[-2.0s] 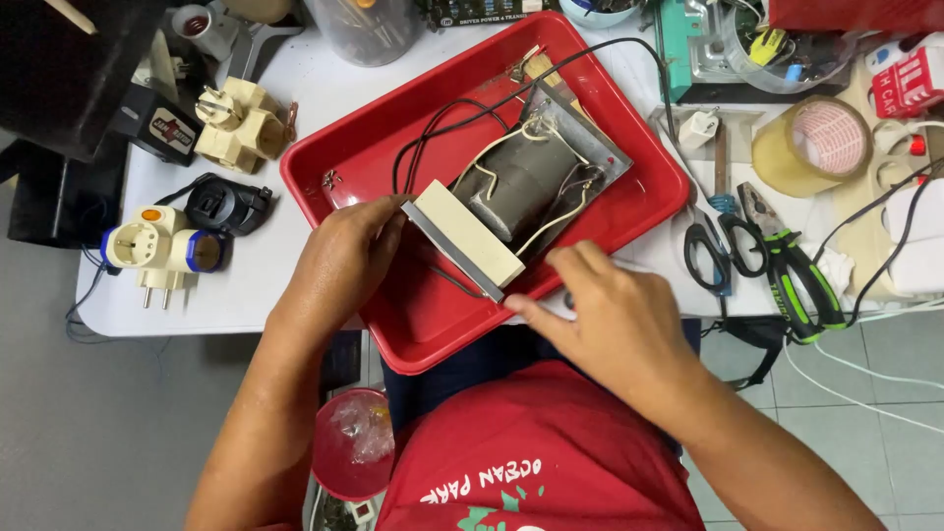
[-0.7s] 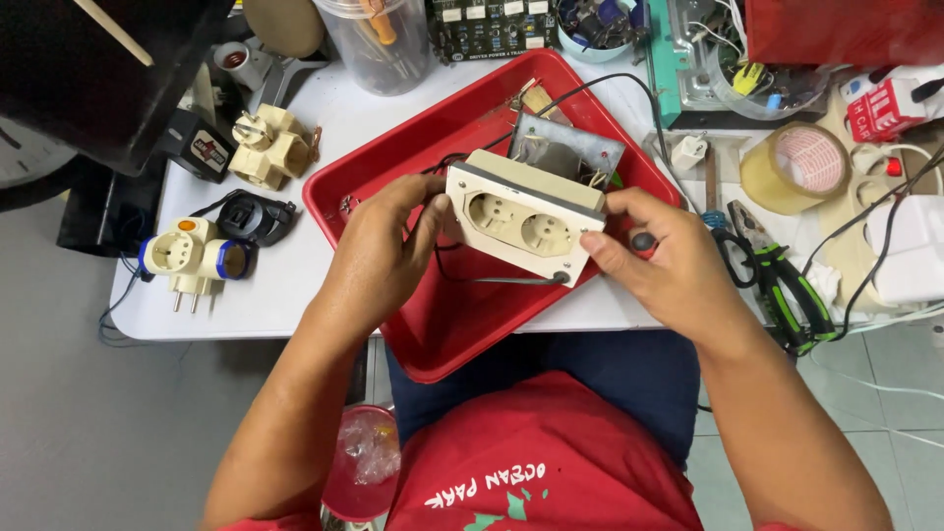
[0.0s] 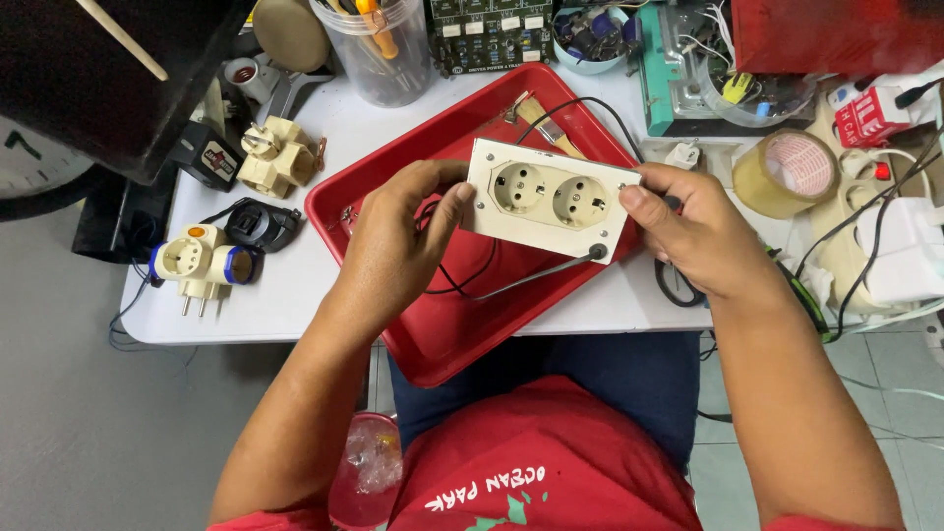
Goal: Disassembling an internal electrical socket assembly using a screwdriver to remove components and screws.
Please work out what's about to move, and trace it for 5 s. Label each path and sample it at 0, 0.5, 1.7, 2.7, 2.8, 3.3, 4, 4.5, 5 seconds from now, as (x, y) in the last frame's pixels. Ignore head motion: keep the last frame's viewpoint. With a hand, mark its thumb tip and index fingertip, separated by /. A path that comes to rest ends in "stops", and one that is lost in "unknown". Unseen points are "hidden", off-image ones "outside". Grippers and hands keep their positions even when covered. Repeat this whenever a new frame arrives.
socket assembly with cream faceplate and metal frame: (549, 199) (551, 206) (551, 206) (543, 214) (544, 215) (540, 224) (519, 216) (519, 217) (504, 207)
red and black screwdriver: (671, 204) (672, 208) (672, 213) (665, 228) (665, 229) (663, 250) (629, 280) (631, 279) (620, 253)
black power cord with plug: (457, 280) (457, 199) (437, 171) (421, 177) (421, 177) (421, 177) (421, 177) (433, 116) (368, 71)
left hand: (469, 182)/(479, 169) (451, 208)/(448, 191) (423, 179)/(420, 166) (473, 239)/(472, 217) (473, 240)/(471, 218) (479, 261)/(474, 234) (433, 220)/(436, 184) (411, 162)/(411, 149) (349, 157)/(350, 147)
right hand: (622, 188)/(607, 201) (624, 189)/(606, 200) (627, 192)/(608, 192) (620, 217)/(605, 203) (621, 217)/(604, 203) (606, 248)/(600, 220) (579, 295)/(578, 247) (577, 302)/(570, 249) (577, 281)/(559, 232)

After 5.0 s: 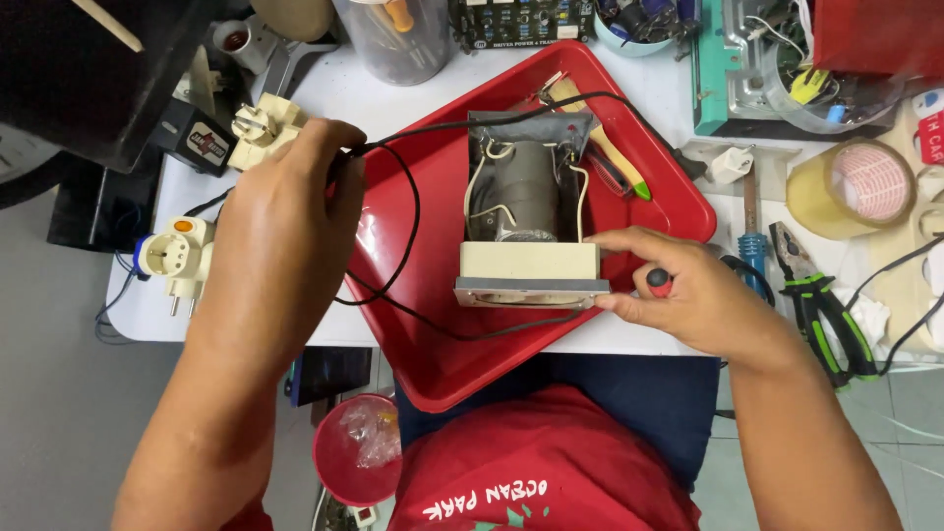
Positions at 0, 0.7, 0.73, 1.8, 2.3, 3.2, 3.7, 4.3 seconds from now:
red and black screwdriver: (658, 279) (732, 193) (729, 179) (784, 156) (541, 63) (589, 65) (729, 174) (732, 248)
red plastic tray: (504, 221) (504, 221) (504, 221) (504, 221) (498, 233) (494, 217) (510, 215) (519, 204)
black power cord with plug: (376, 148) (396, 226) (394, 231) (400, 263) (338, 304) (311, 175) (279, 158) (295, 161)
left hand: (353, 165)/(354, 150) (376, 245)/(371, 210) (380, 253)/(372, 216) (386, 260)/(396, 256) (335, 309)/(337, 314) (331, 237)/(315, 256) (327, 231)/(328, 254) (338, 211)/(345, 203)
right hand: (605, 307)/(588, 248) (670, 196)/(692, 152) (666, 185)/(684, 139) (757, 124)/(769, 145) (482, 53)/(461, 52) (488, 92)/(450, 81) (683, 172)/(695, 138) (705, 239)/(714, 242)

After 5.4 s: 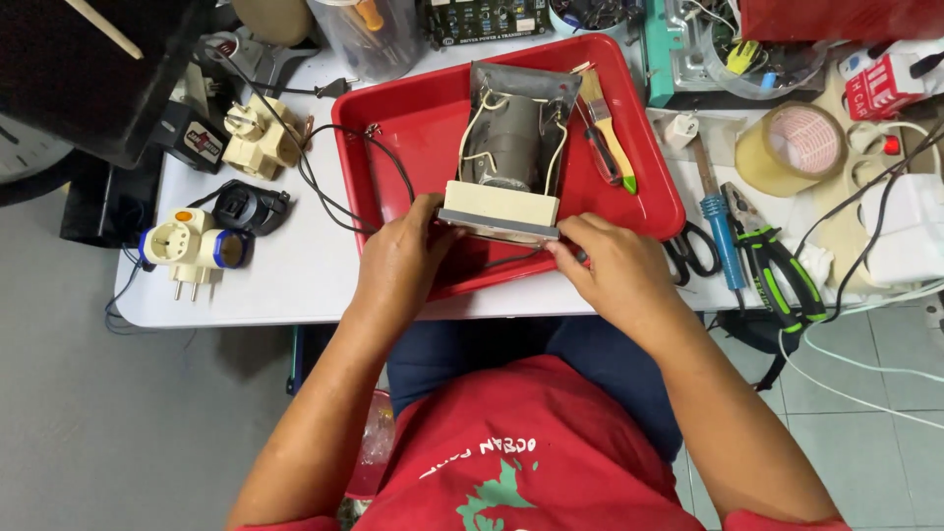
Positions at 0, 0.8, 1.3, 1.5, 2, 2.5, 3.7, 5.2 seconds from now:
socket assembly with cream faceplate and metal frame: (510, 155) (510, 148) (516, 151) (525, 162) (537, 175) (539, 183) (527, 189) (530, 188)
red and black screwdriver: (583, 257) (599, 226) (612, 218) (626, 224) (646, 237) (659, 238) (751, 328) (718, 337)
black power cord with plug: (310, 170) (310, 170) (348, 282) (324, 270) stops
left hand: (457, 236)/(443, 206) (461, 231)/(429, 195) (472, 295)/(460, 299) (465, 296)/(441, 230) (494, 287)/(474, 222) (505, 275)/(489, 222) (498, 298)/(477, 227) (468, 242)/(446, 188)
right hand: (553, 249)/(555, 235) (563, 211)/(567, 216) (569, 204)/(574, 213) (590, 208)/(594, 222) (608, 225)/(606, 232) (621, 228)/(619, 234) (715, 300)/(687, 320) (719, 369)/(700, 335)

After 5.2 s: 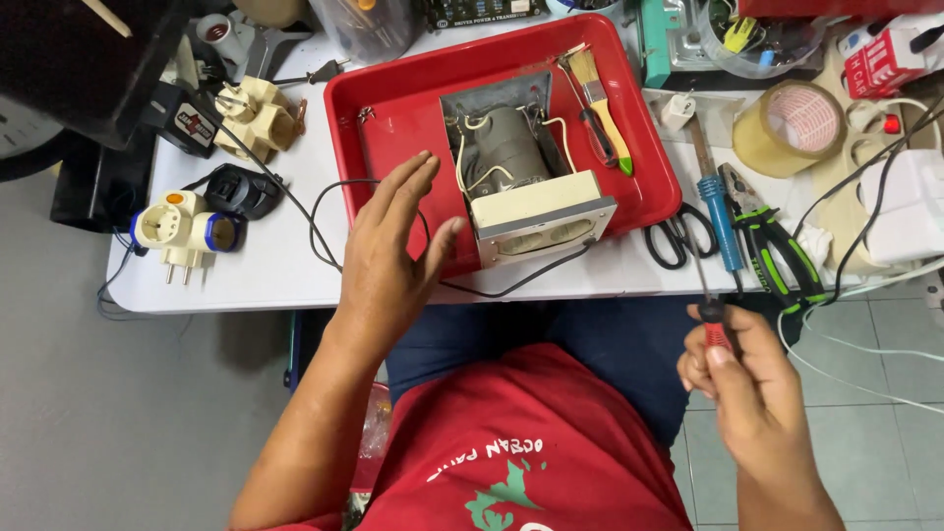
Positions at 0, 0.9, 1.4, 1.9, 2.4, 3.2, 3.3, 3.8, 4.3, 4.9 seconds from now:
socket assembly with cream faceplate and metal frame: (519, 170) (519, 170) (519, 170) (519, 170) (538, 181) (530, 171) stops
red and black screwdriver: (712, 314) (708, 299) (703, 289) (714, 294) (690, 301) (654, 294) (653, 293) (658, 301) (654, 299) (651, 296)
left hand: (458, 218)/(436, 162) (389, 160)/(387, 161) (390, 146)/(389, 151) (453, 109)/(427, 73) (555, 172)/(512, 46) (543, 221)/(530, 74) stops
right hand: (713, 346)/(694, 313) (722, 322)/(719, 289) (716, 312)/(716, 281) (728, 317)/(727, 281) (705, 331)/(705, 294) (668, 332)/(664, 294) (668, 332)/(664, 291) (676, 335)/(676, 300) (667, 333)/(672, 297) (650, 329)/(650, 303)

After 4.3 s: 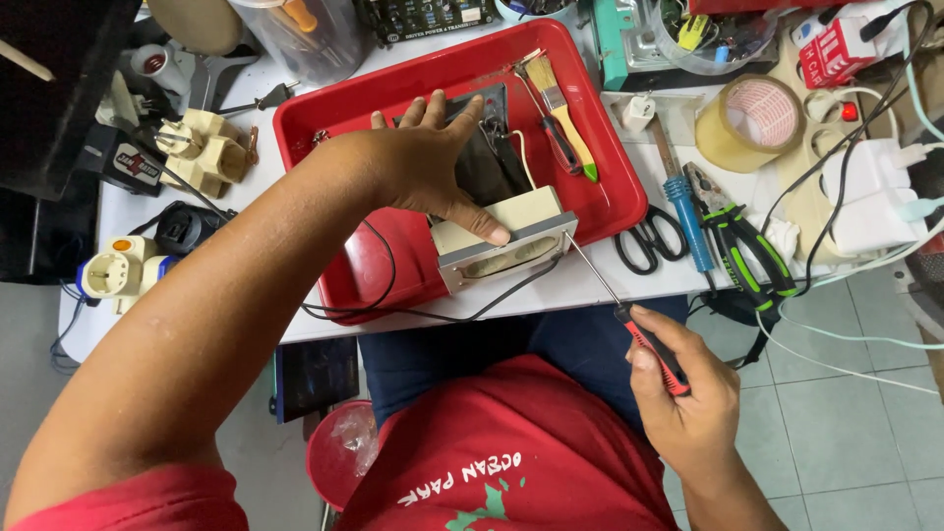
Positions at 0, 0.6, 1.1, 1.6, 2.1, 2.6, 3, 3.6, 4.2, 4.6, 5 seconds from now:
socket assembly with cream faceplate and metal frame: (491, 192) (492, 190) (493, 190) (478, 164) (472, 154) (468, 150) (468, 147) (468, 147) (466, 151) (472, 147) (477, 159)
red and black screwdriver: (624, 316) (619, 315) (618, 316) (629, 299) (612, 293) (593, 302) (583, 293) (592, 293) (595, 299) (622, 273) (573, 240)
left hand: (505, 247)/(478, 97) (504, 246)/(479, 98) (506, 244)/(477, 97) (559, 262)/(540, 185) (537, 239)/(522, 182) (523, 231)/(515, 175) (523, 225)/(511, 172) (501, 217)/(481, 160) (461, 262)/(433, 193) (463, 253)/(439, 202) (448, 263)/(440, 205)
right hand: (639, 351)/(641, 313) (621, 349)/(619, 323) (624, 353)/(631, 318) (637, 335)/(645, 292) (623, 326)/(625, 287) (598, 326)/(591, 316) (592, 307)/(571, 317) (601, 306)/(578, 317) (603, 311)/(579, 316) (604, 274)/(611, 252) (550, 217)/(559, 203)

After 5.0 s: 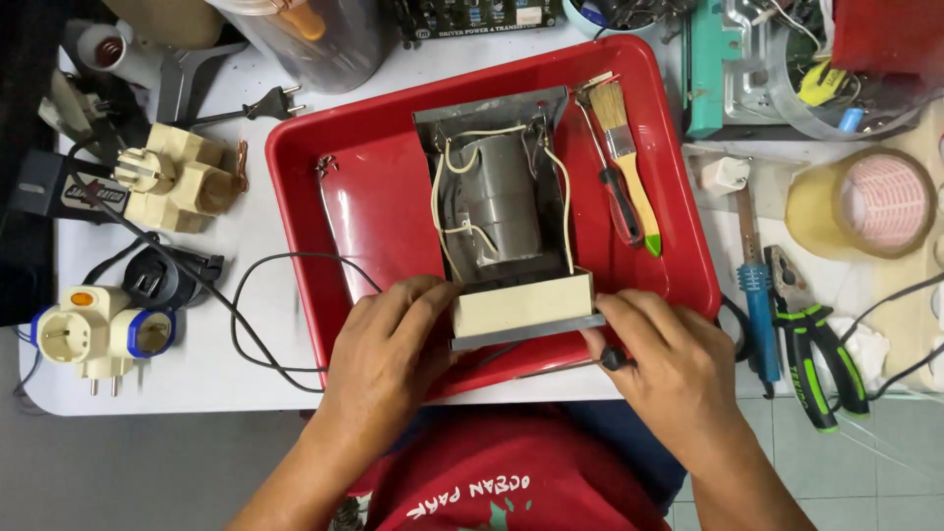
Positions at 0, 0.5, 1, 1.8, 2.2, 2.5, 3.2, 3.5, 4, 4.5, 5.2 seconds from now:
socket assembly with cream faceplate and metal frame: (504, 221) (506, 226) (508, 224) (501, 228) (501, 226) (503, 224) (502, 224) (499, 223) (487, 228) (489, 223) (504, 220)
red and black screwdriver: (612, 358) (615, 360) (615, 355) (629, 346) (609, 315) (613, 316) (609, 316) (609, 306) (519, 237) (515, 259) (735, 324)
right hand: (587, 320)/(601, 306) (590, 333)/(605, 311) (590, 329)/(603, 309) (625, 289)/(597, 272) (599, 266)/(580, 251) (599, 266)/(585, 250) (602, 264)/(582, 248) (608, 255)/(577, 234) (532, 248)/(480, 163) (535, 263)/(482, 189) (708, 342)/(707, 283)

